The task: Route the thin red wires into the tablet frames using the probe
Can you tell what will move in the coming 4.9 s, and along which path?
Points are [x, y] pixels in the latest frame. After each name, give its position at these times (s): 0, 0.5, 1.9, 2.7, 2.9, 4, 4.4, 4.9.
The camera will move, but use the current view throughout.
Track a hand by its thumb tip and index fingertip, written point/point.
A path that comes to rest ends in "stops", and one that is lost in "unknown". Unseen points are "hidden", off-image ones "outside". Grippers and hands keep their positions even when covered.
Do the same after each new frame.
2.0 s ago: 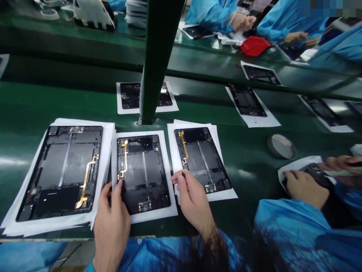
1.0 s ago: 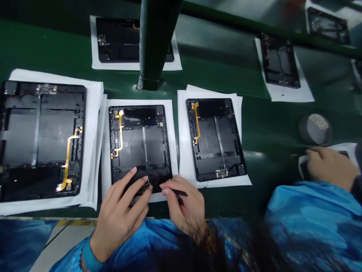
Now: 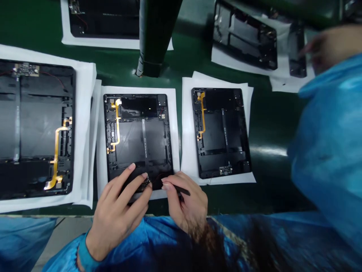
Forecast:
black plastic probe: [180, 190] [181, 189] [186, 189] [169, 168] [173, 170] [183, 190] [184, 190] [186, 193]
left hand: [139, 192]/[151, 186] [139, 192]/[151, 186] [143, 194]/[154, 184] [144, 193]/[153, 182] [144, 193]/[154, 183] [146, 191]/[157, 180] [146, 191]/[158, 179] [148, 191]/[160, 176]
right hand: [166, 184]/[160, 183] [170, 185]/[165, 184] [176, 180]/[166, 179] [162, 168]/[159, 175] [165, 168]/[161, 175] [169, 186]/[162, 183] [171, 184]/[166, 181] [172, 187]/[166, 184]

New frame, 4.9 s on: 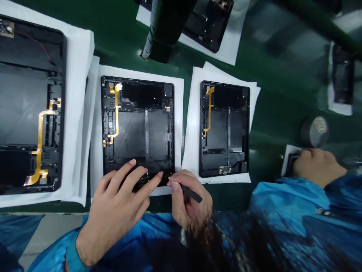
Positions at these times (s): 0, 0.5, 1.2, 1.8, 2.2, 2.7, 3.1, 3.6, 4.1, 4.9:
black plastic probe: [188, 192] [189, 193] [187, 191] [180, 202] [178, 202] [177, 200] stops
left hand: [147, 189]/[161, 173] [149, 188]/[161, 173] [144, 197]/[155, 184] [143, 196]/[152, 186] [143, 199]/[151, 187] [143, 200]/[150, 189] [143, 199]/[151, 187] [143, 198]/[152, 185] [139, 200]/[133, 190] [141, 191]/[150, 182]
right hand: [173, 185]/[168, 182] [173, 184]/[169, 183] [173, 182]/[167, 181] [164, 192]/[158, 191] [163, 193]/[156, 193] [162, 192]/[157, 191] stops

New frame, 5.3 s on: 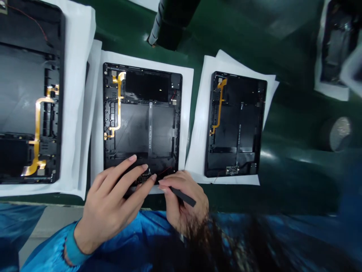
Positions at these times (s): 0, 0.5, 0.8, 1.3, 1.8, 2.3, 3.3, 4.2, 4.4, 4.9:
black plastic probe: [181, 195] [184, 179] [191, 180] [191, 177] [201, 175] [187, 187] [178, 191] [179, 193] [179, 196] [183, 194]
right hand: [164, 185]/[158, 184] [169, 176]/[164, 177] [174, 177]/[168, 177] [175, 173]/[170, 173] [183, 169]/[179, 168] [170, 182]/[166, 181] [163, 184]/[157, 184] stops

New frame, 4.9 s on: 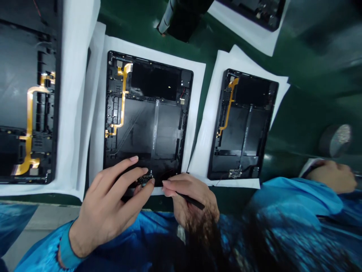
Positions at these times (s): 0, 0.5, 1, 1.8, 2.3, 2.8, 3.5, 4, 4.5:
black plastic probe: [188, 199] [185, 200] [197, 191] [204, 183] [201, 191] [203, 190] [204, 193] stops
thin red wire: [159, 182] [159, 181] [163, 182] [168, 182] stops
left hand: [138, 185]/[153, 181] [141, 183]/[156, 176] [138, 184]/[154, 178] [142, 186]/[153, 176] [147, 184]/[154, 176] [150, 186]/[152, 177] [151, 188]/[151, 177] [147, 184]/[153, 179] [147, 182]/[154, 178]
right hand: [167, 187]/[162, 186] [165, 188]/[160, 188] [178, 177]/[168, 185] [184, 171]/[179, 177] [182, 177]/[177, 178] [183, 178]/[178, 176] [183, 179]/[179, 181] [181, 180]/[178, 182] [180, 181]/[175, 179]

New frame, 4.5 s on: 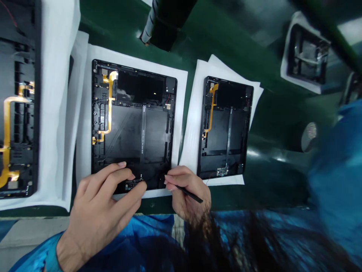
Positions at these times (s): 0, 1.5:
black plastic probe: [188, 193] [206, 189]
left hand: [136, 186]/[143, 181] [124, 206]/[126, 183]
right hand: [168, 183]/[163, 181] [195, 174]/[187, 160]

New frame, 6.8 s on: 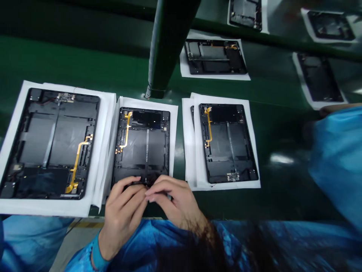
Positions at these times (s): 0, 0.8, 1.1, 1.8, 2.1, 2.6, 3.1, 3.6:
black plastic probe: [169, 196] [163, 174] [166, 176] [174, 175] [180, 179] [183, 179] [177, 182] [177, 178]
thin red wire: hidden [152, 180] [154, 181] [160, 180] [163, 181] [164, 181] [159, 180] [157, 179]
left hand: [144, 193]/[147, 190] [145, 191]/[149, 184] [145, 190]/[152, 183] [144, 190]/[155, 180] [143, 191]/[157, 179] [144, 191]/[156, 179] [147, 191]/[154, 182] [149, 195]/[145, 188]
right hand: [151, 191]/[146, 193] [156, 173]/[154, 181] [159, 175]/[154, 182] [166, 173]/[160, 178] [170, 177]/[164, 178] [173, 177]/[167, 177] [167, 180]/[161, 179] [167, 177]/[163, 178]

